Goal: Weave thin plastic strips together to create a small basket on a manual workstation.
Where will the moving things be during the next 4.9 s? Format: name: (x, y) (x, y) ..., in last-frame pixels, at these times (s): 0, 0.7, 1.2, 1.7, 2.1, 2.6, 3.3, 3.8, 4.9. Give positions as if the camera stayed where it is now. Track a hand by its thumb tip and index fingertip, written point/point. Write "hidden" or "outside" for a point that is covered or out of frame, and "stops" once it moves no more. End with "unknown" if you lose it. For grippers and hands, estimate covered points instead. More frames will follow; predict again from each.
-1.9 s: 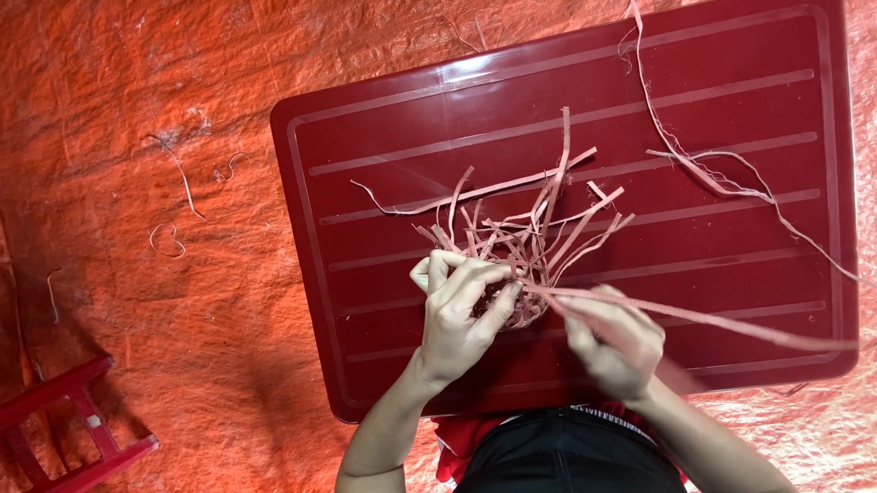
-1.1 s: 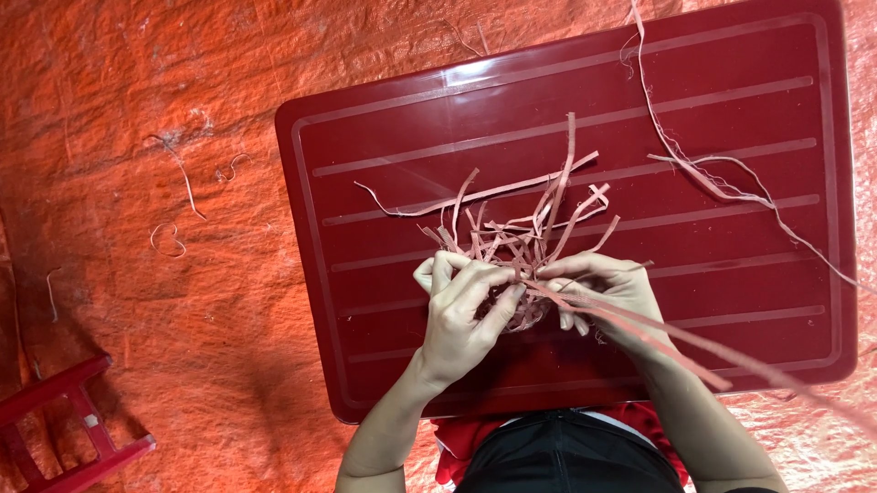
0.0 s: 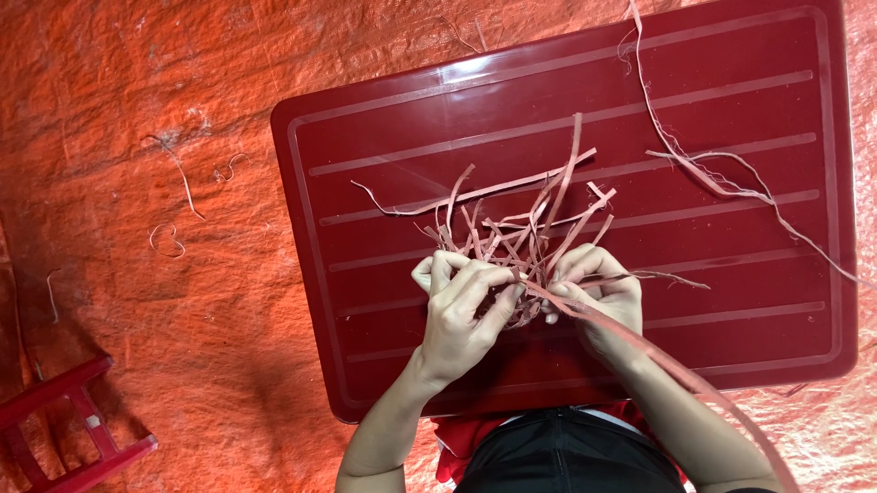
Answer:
left hand: (520, 282)/(519, 279) (528, 288)/(527, 284) (521, 284)/(522, 281) (528, 293)/(540, 288) (525, 291)/(536, 290) (524, 293)/(531, 290) (502, 277)/(506, 275) (511, 289)/(515, 287) (513, 293)/(511, 255)
right hand: (555, 276)/(565, 285) (581, 277)/(574, 265) (558, 294)/(558, 274) (548, 281)/(549, 267) (549, 282)/(552, 260) (553, 274)/(563, 257) (573, 271)/(581, 275) (558, 320)/(556, 311) (551, 281)/(555, 288)

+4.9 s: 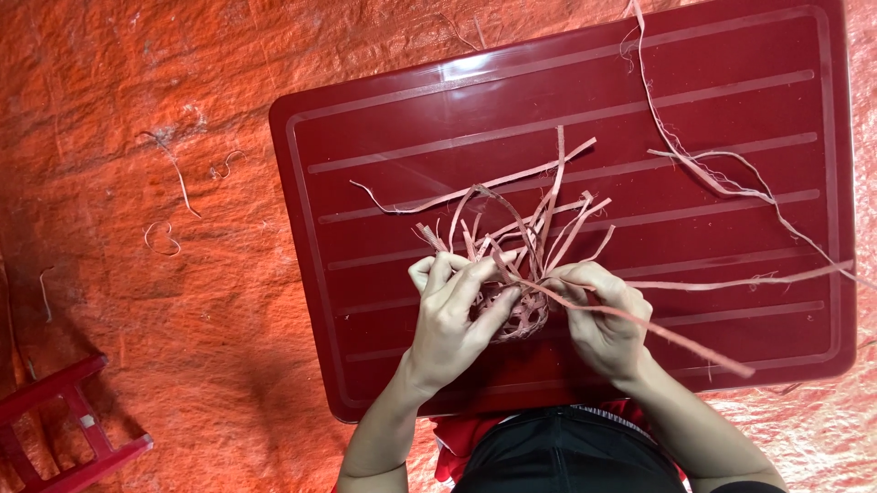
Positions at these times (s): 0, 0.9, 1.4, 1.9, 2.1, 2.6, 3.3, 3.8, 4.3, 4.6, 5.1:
small pink woven basket: (511, 288) (516, 308) (517, 309) (515, 303) (516, 299) (501, 281) (514, 281) (514, 281) (516, 286) (518, 288) (508, 282)
left hand: (515, 289)/(512, 252) (507, 288)/(519, 287) (510, 284)/(528, 287) (536, 310)/(521, 288) (532, 307)/(526, 295) (507, 290)/(500, 267) (517, 285)/(502, 251) (518, 285)/(505, 255) (525, 294)/(514, 265) (527, 297)/(516, 266) (521, 292)/(513, 262)
right hand: (553, 277)/(556, 284) (547, 288)/(555, 293) (550, 292)/(554, 295) (554, 291)/(559, 295) (556, 301)/(550, 303) (574, 350)/(590, 344) (568, 262)/(558, 251) (569, 272)/(558, 269) (552, 292)/(568, 279) (552, 289)/(577, 271) (534, 297)/(564, 283)

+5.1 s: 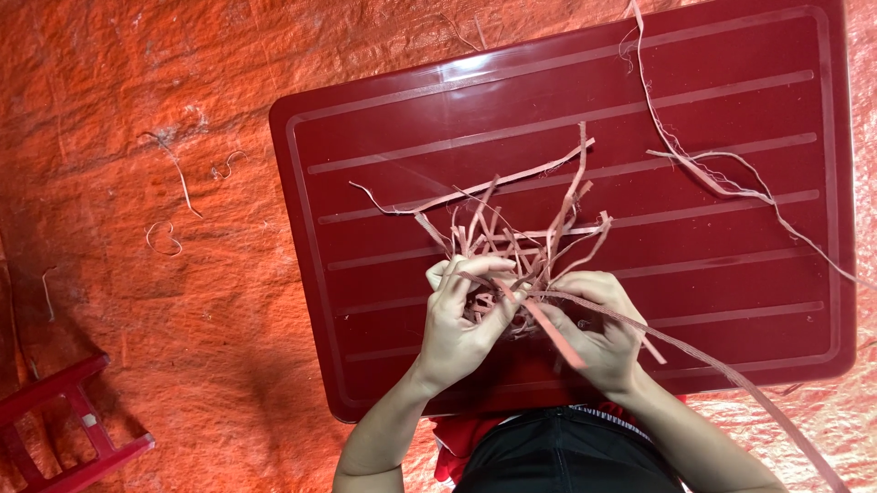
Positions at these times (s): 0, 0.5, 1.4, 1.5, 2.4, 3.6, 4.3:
left hand: (520, 296)/(512, 266) (522, 293)/(517, 270) (531, 301)/(529, 271) (527, 297)/(525, 268) (529, 304)/(527, 271) (511, 292)/(495, 283) (512, 290)/(501, 277)
right hand: (534, 301)/(564, 287) (537, 302)/(571, 276) (553, 288)/(553, 288) (557, 289)/(557, 284) (579, 276)/(570, 267) (556, 304)/(572, 293) (554, 287)/(558, 288)

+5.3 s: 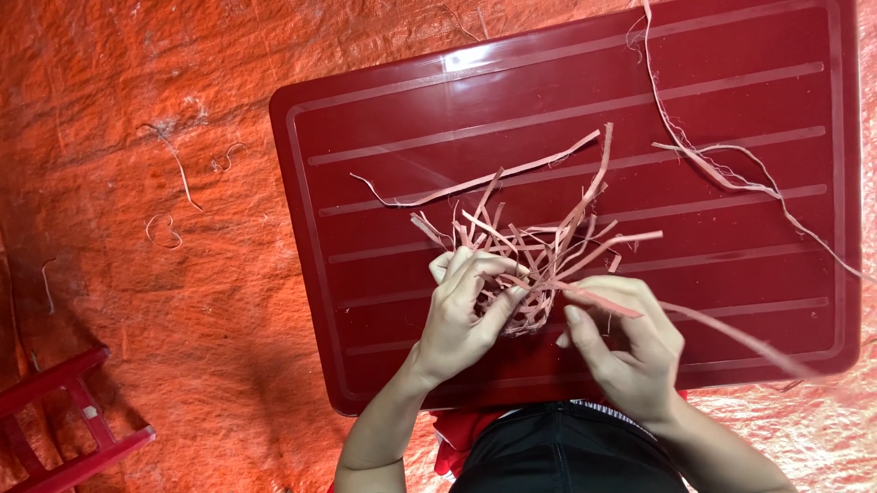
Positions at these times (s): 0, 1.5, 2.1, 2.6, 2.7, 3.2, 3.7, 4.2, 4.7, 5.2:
small pink woven basket: (518, 281) (509, 281) (505, 277) (504, 272) (503, 273) (503, 271) (528, 279) (533, 276) (526, 283) (516, 288)
left hand: (522, 289)/(514, 276) (519, 294)/(539, 279) (520, 293)/(537, 287) (524, 286)/(538, 271) (524, 282)/(536, 265) (515, 286)/(508, 280) (499, 265)/(494, 260) (512, 269)/(466, 242) (532, 291)/(519, 263) (531, 309)/(514, 278)
right hand: (571, 310)/(572, 292) (543, 291)/(540, 281) (541, 288)/(539, 273) (549, 286)/(541, 277) (551, 286)/(541, 274) (536, 364)/(523, 361) (589, 291)/(586, 280) (568, 281)/(566, 272) (552, 307)/(553, 302) (531, 333)/(527, 331)

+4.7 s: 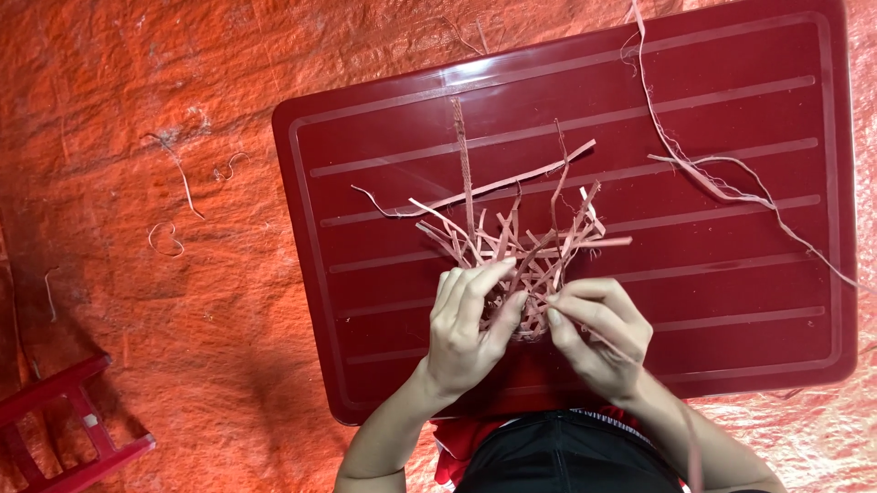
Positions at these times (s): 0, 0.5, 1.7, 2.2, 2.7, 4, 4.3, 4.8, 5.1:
small pink woven basket: (522, 285) (512, 290) (515, 289) (511, 288) (514, 289) (524, 293) (516, 295) (528, 304) (533, 297)
left hand: (528, 292)/(515, 264) (527, 311)/(510, 280) (507, 286)/(505, 286) (515, 284)/(508, 278) (525, 293)/(518, 286) (525, 297)/(537, 280) (530, 289)/(535, 280) (530, 296)/(536, 294) (541, 303)/(530, 269)
right hand: (548, 308)/(549, 303) (528, 335)/(523, 332) (550, 288)/(548, 282) (541, 339)/(530, 339) (564, 308)/(561, 299) (558, 284)/(559, 283) (550, 290)/(546, 290) (564, 293)/(560, 298) (576, 279)/(573, 280)

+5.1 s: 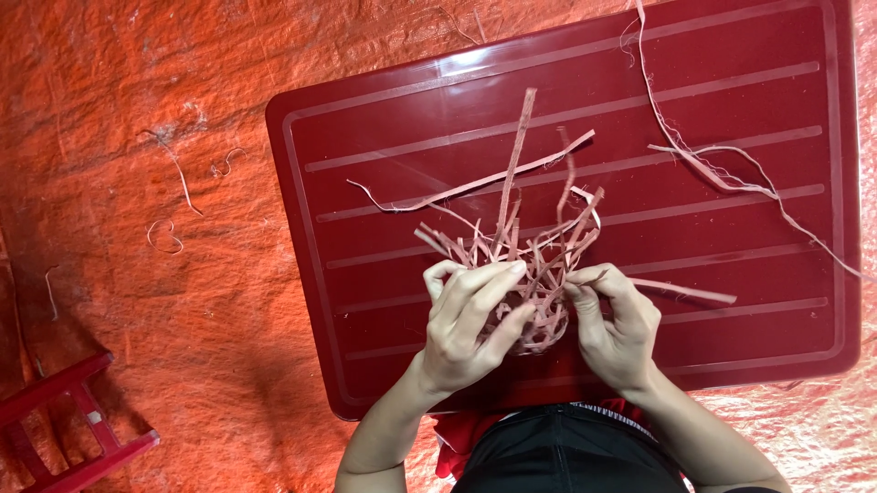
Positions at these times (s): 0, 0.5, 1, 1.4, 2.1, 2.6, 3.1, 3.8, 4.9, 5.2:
small pink woven basket: (529, 297) (558, 278) (558, 278) (554, 279) (547, 282) (499, 306) (497, 295) (499, 279) (488, 286) (479, 300)
left hand: (536, 304)/(524, 270) (567, 338)/(561, 267) (561, 332)/(554, 273) (562, 330)/(550, 273) (541, 330)/(528, 271) (496, 369)/(455, 312) (493, 354)/(447, 308) (496, 331)/(455, 287) (487, 328)/(463, 302) (487, 330)/(475, 311)
right hand: (572, 278)/(570, 279) (614, 259)/(617, 262) (612, 258)/(617, 260) (607, 254)/(611, 258) (603, 274)/(601, 264) (560, 345)/(560, 337) (547, 314)/(555, 300) (531, 297)/(535, 286) (513, 314)/(519, 303) (503, 331)/(509, 317)

